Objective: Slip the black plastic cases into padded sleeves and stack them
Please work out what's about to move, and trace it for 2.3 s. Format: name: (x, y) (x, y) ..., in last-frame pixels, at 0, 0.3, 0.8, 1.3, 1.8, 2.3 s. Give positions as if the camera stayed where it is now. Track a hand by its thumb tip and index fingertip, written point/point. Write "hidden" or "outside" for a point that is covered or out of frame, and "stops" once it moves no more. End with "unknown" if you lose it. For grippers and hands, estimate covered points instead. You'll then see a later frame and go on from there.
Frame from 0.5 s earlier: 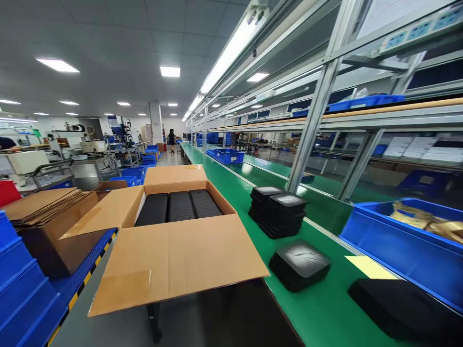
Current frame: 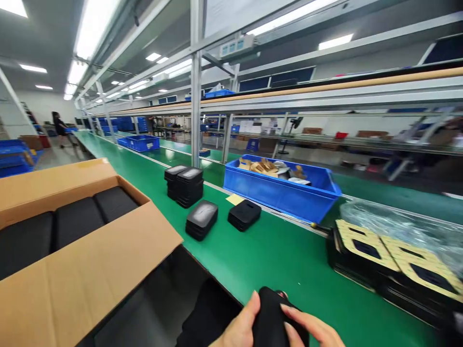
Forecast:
black foam insert: (272, 320) (276, 334) (282, 341) outside (260, 318) (269, 331)
black and white backing film: (272, 320) (276, 334) (282, 341) outside (262, 319) (274, 319)
left hand: (255, 289)/(298, 312) (265, 300)/(301, 318) (267, 304)/(300, 317) (275, 314)/(307, 329) (245, 276)/(279, 311) (261, 289)/(280, 291)

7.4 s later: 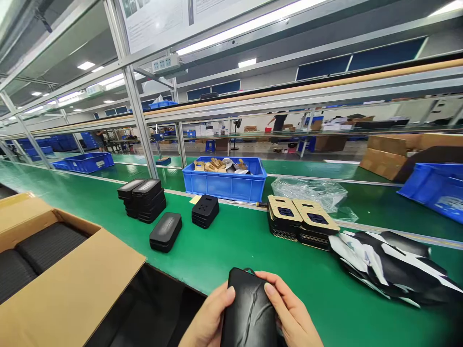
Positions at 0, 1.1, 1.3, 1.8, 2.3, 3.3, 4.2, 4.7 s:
black foam insert: (248, 310) (244, 318) (242, 317) (240, 321) (243, 320) (236, 311) (229, 284) (218, 277)
black and white backing film: (248, 310) (245, 320) (244, 320) (241, 323) (245, 322) (238, 313) (235, 290) (236, 287)
left hand: (233, 287)/(249, 280) (238, 294)/(254, 303) (235, 294)/(246, 295) (235, 297)/(248, 300) (232, 294)/(248, 289) (223, 288)/(247, 290) (230, 306)/(228, 263) (212, 285)/(219, 257)
right hand: (266, 284)/(253, 275) (250, 291)/(247, 300) (248, 292)/(243, 295) (250, 295)/(241, 297) (247, 291)/(240, 288) (243, 287)/(234, 280) (233, 280)/(232, 308) (248, 282)/(241, 311)

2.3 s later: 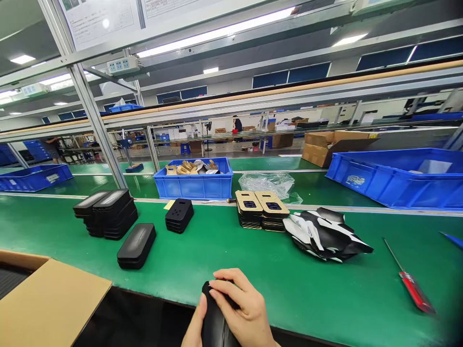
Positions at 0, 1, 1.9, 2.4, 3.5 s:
black foam insert: (216, 318) (208, 312) (200, 286) (190, 282) (182, 276)
black and white backing film: (217, 320) (210, 313) (206, 291) (206, 287) hidden
left hand: (205, 295)/(220, 285) (196, 292)/(220, 287) (200, 308)/(200, 264) (183, 292)/(192, 261) (184, 288)/(181, 252)
right hand: (217, 288)/(210, 287) (212, 286)/(203, 281) (201, 282)/(205, 310) (216, 280)/(212, 310) unknown

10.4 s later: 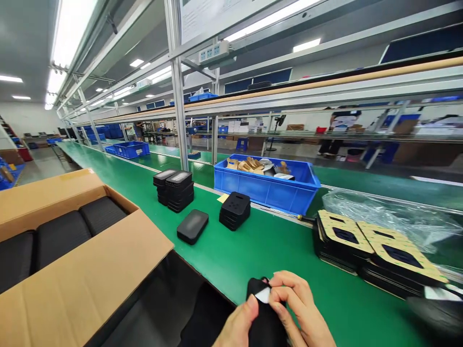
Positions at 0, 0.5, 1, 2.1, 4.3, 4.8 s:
black foam insert: (262, 313) (260, 293) (237, 272) (244, 280) (240, 197) (238, 199)
black foam insert: (192, 224) (192, 224) (192, 224) (192, 224) (192, 224) (200, 217)
black and white backing film: (264, 304) (262, 296) (258, 288) (283, 319) (455, 314) (455, 314)
left hand: (249, 291)/(273, 306) (259, 310)/(261, 273) (245, 293)/(240, 254) (242, 279)/(244, 256) (237, 189)/(233, 188) (202, 218)/(193, 210)
right hand: (280, 300)/(276, 305) (267, 287)/(262, 310) (289, 300)/(273, 316) (322, 311)/(296, 300) unknown

